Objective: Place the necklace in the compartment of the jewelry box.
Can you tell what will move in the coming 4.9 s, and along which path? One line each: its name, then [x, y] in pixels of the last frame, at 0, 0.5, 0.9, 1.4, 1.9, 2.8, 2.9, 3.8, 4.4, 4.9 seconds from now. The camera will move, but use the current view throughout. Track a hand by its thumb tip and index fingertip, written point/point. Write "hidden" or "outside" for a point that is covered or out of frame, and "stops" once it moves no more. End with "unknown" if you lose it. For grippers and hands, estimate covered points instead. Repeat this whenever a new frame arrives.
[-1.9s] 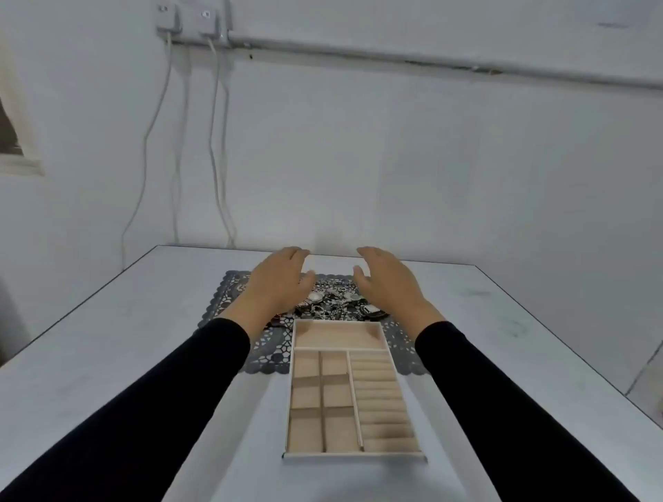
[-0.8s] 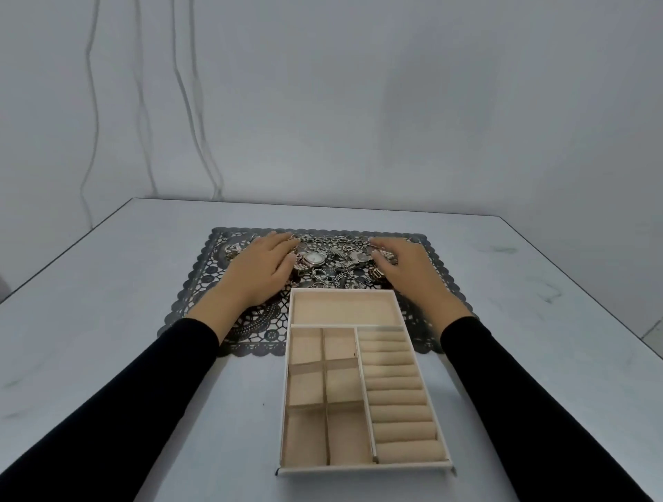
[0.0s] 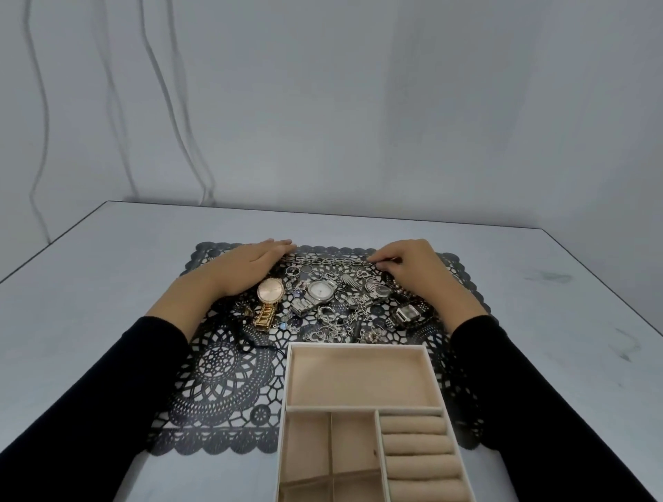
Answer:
silver chain necklace: [331, 260] [328, 260] [327, 259] [328, 260] [326, 251] [343, 251] [346, 261] [355, 392] [361, 385] [361, 385]
left hand: [283, 246]/[299, 243] [270, 255]/[282, 247] [266, 258]/[274, 248] [267, 260]/[274, 255] [260, 247]/[266, 244] [264, 240]/[271, 229] [266, 249]/[273, 239] [304, 346]/[318, 338] [323, 370]/[336, 359] [333, 386]/[351, 371]
right hand: [379, 264]/[368, 260] [384, 263]/[375, 259] [385, 261]/[379, 259] [386, 261]/[383, 260] [385, 251]/[385, 249] [422, 239]/[419, 225] [427, 247]/[423, 232] [414, 350]/[407, 332] [405, 381]/[392, 367] [403, 392]/[384, 375]

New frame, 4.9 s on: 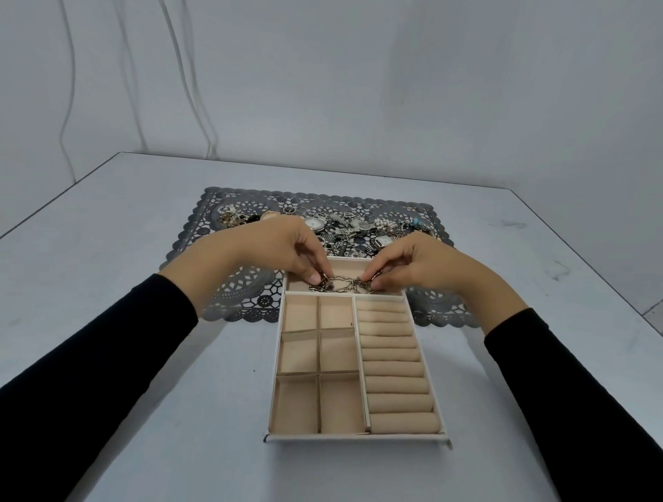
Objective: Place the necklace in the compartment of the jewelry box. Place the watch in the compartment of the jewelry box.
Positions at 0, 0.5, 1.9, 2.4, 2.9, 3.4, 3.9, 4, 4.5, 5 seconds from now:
gold watch: [269, 215] [269, 215] [269, 215] [269, 215] [271, 218] [270, 213] [270, 203] [270, 202] [272, 203] [275, 193]
silver watch with white dial: [315, 224] [315, 224] [315, 224] [315, 224] [311, 224] [316, 225] [319, 225] [317, 222] [322, 200] [349, 190]
left hand: [322, 282]/[336, 273] [322, 273]/[337, 265] [315, 236]/[324, 230] [276, 214]/[280, 204] [276, 223]/[283, 209] [277, 220]/[282, 203] [279, 205]/[283, 190] [280, 205]/[284, 190] [277, 206]/[277, 197] [282, 193]/[283, 183]
right hand: [375, 286]/[361, 275] [366, 277]/[350, 268] [375, 251]/[364, 243] [323, 212]/[320, 206] [310, 226]/[304, 214] [313, 234]/[309, 216] [317, 234]/[313, 216] [316, 231]/[312, 213] [317, 205]/[321, 190] [352, 192]/[350, 187]

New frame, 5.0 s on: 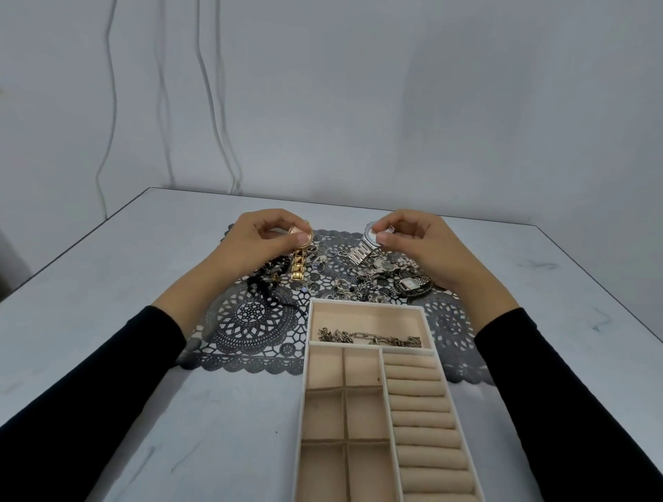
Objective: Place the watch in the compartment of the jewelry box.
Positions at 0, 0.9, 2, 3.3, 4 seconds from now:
gold watch: [301, 239] [332, 294] [323, 304] stops
silver watch with white dial: [375, 235] [405, 246] [403, 251] [390, 261] [386, 268]
left hand: [307, 237]/[309, 227] [337, 293]/[340, 284] [328, 302]/[332, 285] [314, 291]/[329, 282] [286, 315]/[292, 290]
right hand: [378, 237]/[376, 232] [411, 253]/[407, 246] [407, 257]/[405, 249] [394, 266]/[390, 258] [389, 274]/[383, 266]

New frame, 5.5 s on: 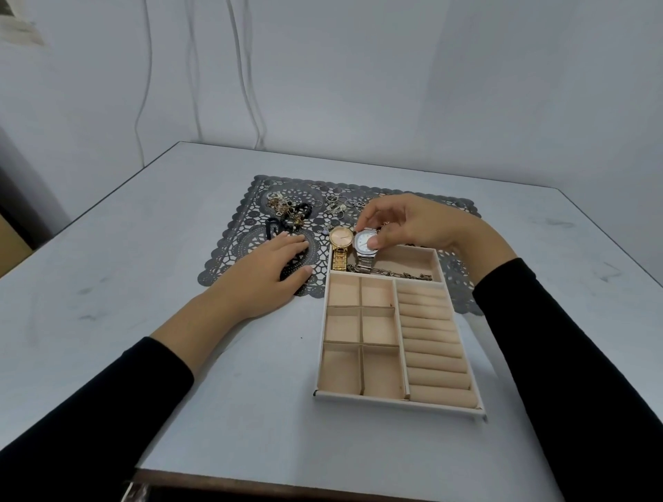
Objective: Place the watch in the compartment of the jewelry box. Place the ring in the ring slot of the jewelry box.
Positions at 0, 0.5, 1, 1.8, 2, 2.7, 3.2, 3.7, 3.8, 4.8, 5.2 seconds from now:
thin silver ring: hidden hidden hidden hidden hidden [346, 202] [347, 199] [358, 187] [367, 185] [445, 263] [442, 292]
thin silver ring: hidden hidden hidden hidden hidden [321, 204] [322, 199] [327, 185] [329, 183] [382, 247] [393, 260]
left hand: [311, 265]/[308, 237] [310, 265]/[308, 237] [311, 266]/[308, 237] [311, 193]/[313, 190] [318, 192]/[320, 192] [320, 205]/[322, 199] [322, 203]/[321, 198] [326, 186]/[322, 186] [327, 184]/[323, 184] [381, 249]/[376, 243] [393, 262]/[389, 255]
right hand: [368, 245]/[357, 230] [368, 247]/[358, 231] [368, 245]/[356, 233] [365, 199]/[360, 193] [357, 198]/[353, 192] [350, 205]/[345, 200] [350, 203]/[348, 197] [363, 193]/[362, 186] [372, 193]/[370, 184] [453, 266]/[448, 252] [449, 286]/[443, 281]

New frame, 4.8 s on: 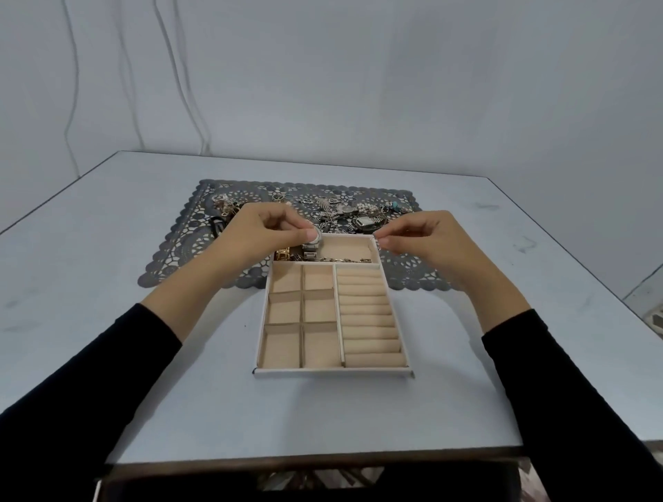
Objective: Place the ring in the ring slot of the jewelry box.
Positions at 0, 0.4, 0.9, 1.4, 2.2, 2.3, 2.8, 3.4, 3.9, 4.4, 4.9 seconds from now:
thin silver ring: [375, 243] [373, 269] [373, 273] stops
thin silver ring: [317, 234] [328, 244] [333, 251] [333, 249] [343, 257] [346, 260] [351, 270] stops
left hand: [316, 235]/[312, 230] [328, 246]/[324, 241] [334, 252]/[329, 247] [333, 250]/[329, 245] [344, 257]/[340, 253] [347, 259]/[344, 255] [353, 269]/[349, 264] [350, 270]/[354, 263] [337, 266]/[352, 271] [348, 273]/[352, 271] [352, 270]/[355, 265]
right hand: [382, 245]/[378, 234] [380, 263]/[374, 260] [383, 266]/[374, 263] [379, 269]/[372, 270] [399, 257]/[398, 238] [399, 261]/[400, 240] [395, 262]/[396, 240] stops

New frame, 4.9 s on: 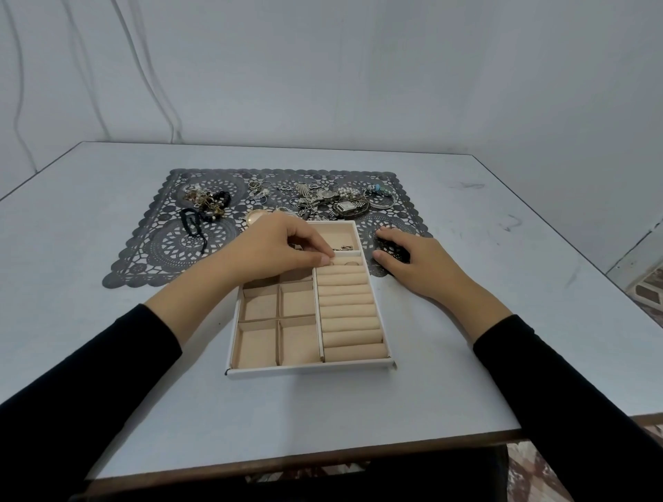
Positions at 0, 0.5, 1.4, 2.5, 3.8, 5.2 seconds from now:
small silver ring: hidden hidden hidden [274, 184] [273, 167] [317, 245]
small silver ring: hidden hidden hidden [332, 184] [335, 176] [355, 261]
left hand: [331, 259]/[334, 253] [330, 257]/[334, 251] [262, 170]/[265, 170] [274, 183]/[274, 180] [273, 164]/[272, 164] [313, 243]/[314, 238]
right hand: [376, 252]/[376, 230] [375, 250]/[375, 230] [353, 176]/[347, 174] [333, 184]/[328, 178] [339, 180]/[337, 172] [361, 260]/[356, 251]

